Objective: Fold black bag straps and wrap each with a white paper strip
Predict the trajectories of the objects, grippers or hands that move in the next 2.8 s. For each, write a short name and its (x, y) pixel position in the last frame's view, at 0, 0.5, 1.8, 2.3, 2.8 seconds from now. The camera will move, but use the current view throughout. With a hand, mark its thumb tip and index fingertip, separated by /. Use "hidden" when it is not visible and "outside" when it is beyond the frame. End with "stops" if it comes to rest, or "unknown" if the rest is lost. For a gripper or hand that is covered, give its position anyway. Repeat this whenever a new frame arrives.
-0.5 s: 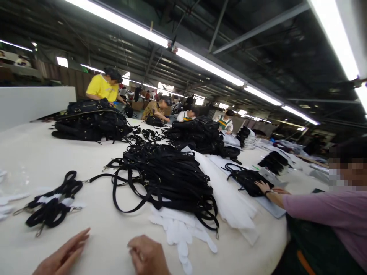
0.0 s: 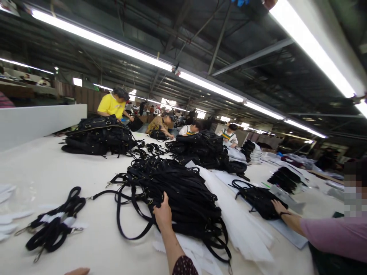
long black strap with metal clasps: (160, 205) (115, 246) (62, 269) outside outside
right hand: (155, 206)/(164, 191) (145, 212)/(142, 193) outside outside outside/(161, 269)

